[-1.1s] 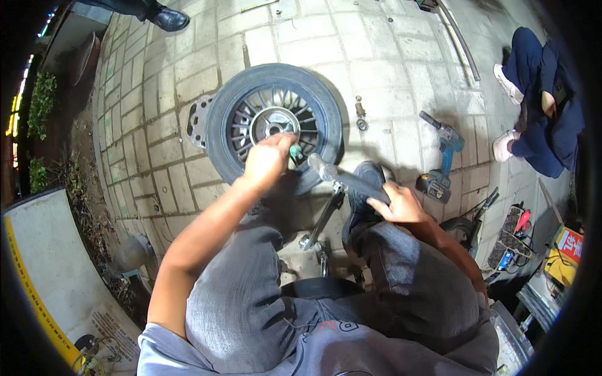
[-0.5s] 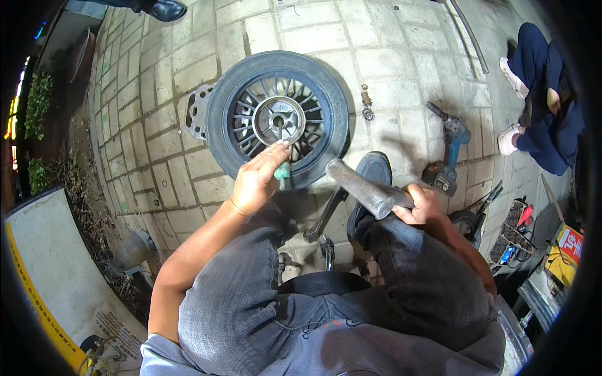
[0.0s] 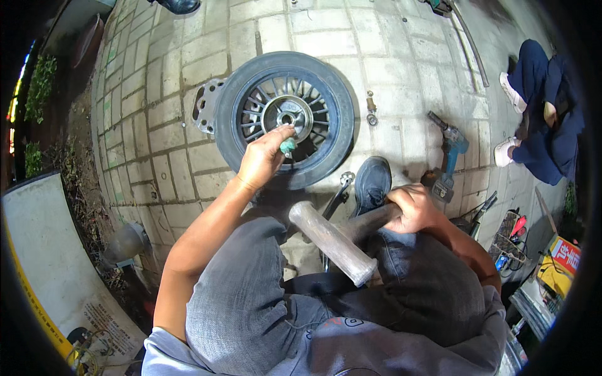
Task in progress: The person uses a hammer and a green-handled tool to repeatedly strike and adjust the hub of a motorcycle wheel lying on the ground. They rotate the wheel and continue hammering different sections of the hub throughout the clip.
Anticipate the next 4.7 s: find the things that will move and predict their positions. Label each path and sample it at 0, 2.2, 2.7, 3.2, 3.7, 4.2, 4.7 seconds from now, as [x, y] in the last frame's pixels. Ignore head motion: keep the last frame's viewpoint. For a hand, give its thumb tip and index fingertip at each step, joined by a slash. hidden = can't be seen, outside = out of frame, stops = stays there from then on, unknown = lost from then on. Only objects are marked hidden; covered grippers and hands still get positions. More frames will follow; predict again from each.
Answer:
steel hammer: [350, 233] hidden outside [365, 72] [382, 83] [399, 73] [383, 78]
small green-handled screwdriver: [288, 145] [229, 230] [229, 230] [229, 230] [229, 230] hidden hidden
large green-handled screwdriver: hidden hidden hidden hidden [122, 233] [266, 79] [293, 91]
left hand: [278, 152]/[293, 131] outside outside unknown

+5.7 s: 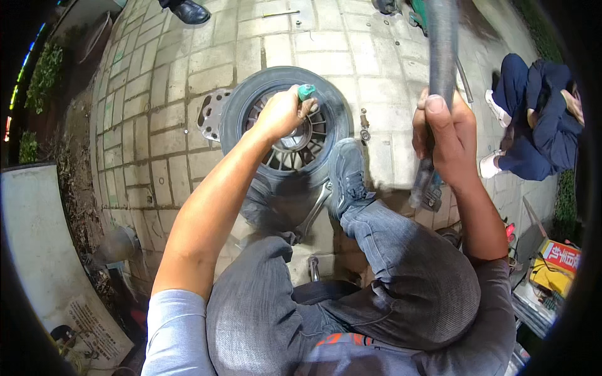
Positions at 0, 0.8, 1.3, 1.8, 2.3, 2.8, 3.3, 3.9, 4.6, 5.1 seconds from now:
steel hammer: [441, 66] [369, 97] [330, 105] [350, 122] [387, 113] [385, 101] [372, 127] [362, 111] [351, 124] [371, 150]
large green-handled screwdriver: [304, 95] [276, 113] [288, 103] [294, 120] [313, 95] [317, 93] [296, 100] [282, 113] [291, 117] [310, 161]
left hand: [315, 101]/[302, 96] [288, 121]/[286, 110] [297, 112]/[293, 102] [300, 124]/[295, 113] [317, 109]/[310, 99] [321, 108]/[315, 97] [302, 112]/[296, 100] [290, 122]/[287, 108] [293, 123]/[288, 111] [301, 160]/[312, 147]
right hand: [419, 101]/[420, 117] [388, 149]/[396, 155] [366, 150]/[382, 148] [375, 159]/[391, 155] [400, 156]/[406, 159] [394, 130]/[396, 142] [384, 162]/[389, 174] [383, 160]/[401, 165] [379, 159]/[395, 154] [388, 187]/[400, 178]

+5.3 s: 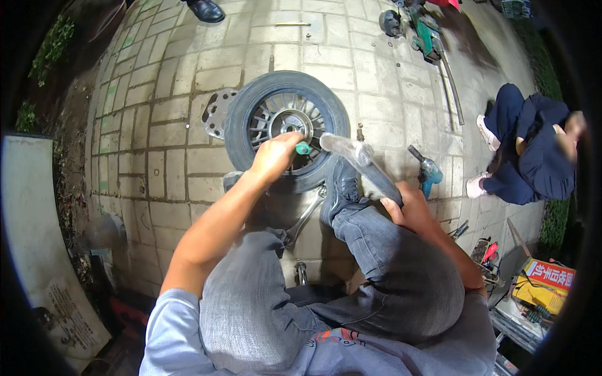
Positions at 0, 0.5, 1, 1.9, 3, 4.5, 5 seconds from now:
steel hammer: [367, 169] [380, 177] [412, 149] [391, 147] [414, 154] [389, 140] [437, 129]
large green-handled screwdriver: [302, 148] [327, 156] [332, 114] [333, 118] [328, 121] [319, 106] [322, 106]
left hand: [289, 150]/[302, 135] [316, 156]/[323, 145] [329, 125]/[323, 113] [328, 128]/[322, 117] [327, 130]/[322, 119] [317, 118]/[316, 111] [322, 120]/[319, 111]
right hand: [384, 198]/[393, 189] [386, 204]/[397, 195] [401, 184]/[402, 189] [387, 181]/[391, 185] [388, 181]/[387, 180] [390, 176]/[394, 181] [431, 141]/[419, 148]

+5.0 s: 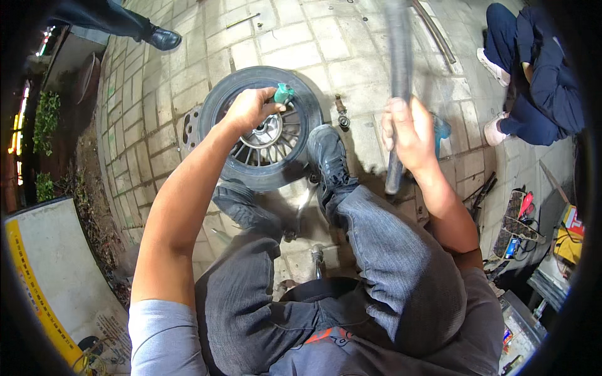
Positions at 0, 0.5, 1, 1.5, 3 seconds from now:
steel hammer: [399, 80] [344, 104] [337, 90] [257, 92] [278, 111]
large green-handled screwdriver: [280, 96] [261, 96] [242, 102] [250, 99] [250, 118]
left hand: [283, 110]/[280, 101] [268, 108]/[265, 100] [251, 109]/[250, 102] [258, 108]/[254, 99] [257, 128]/[255, 114]
right hand: [394, 97]/[386, 111] [358, 143]/[369, 152] [354, 130]/[364, 138] [296, 119]/[321, 111] [309, 157]/[337, 146]

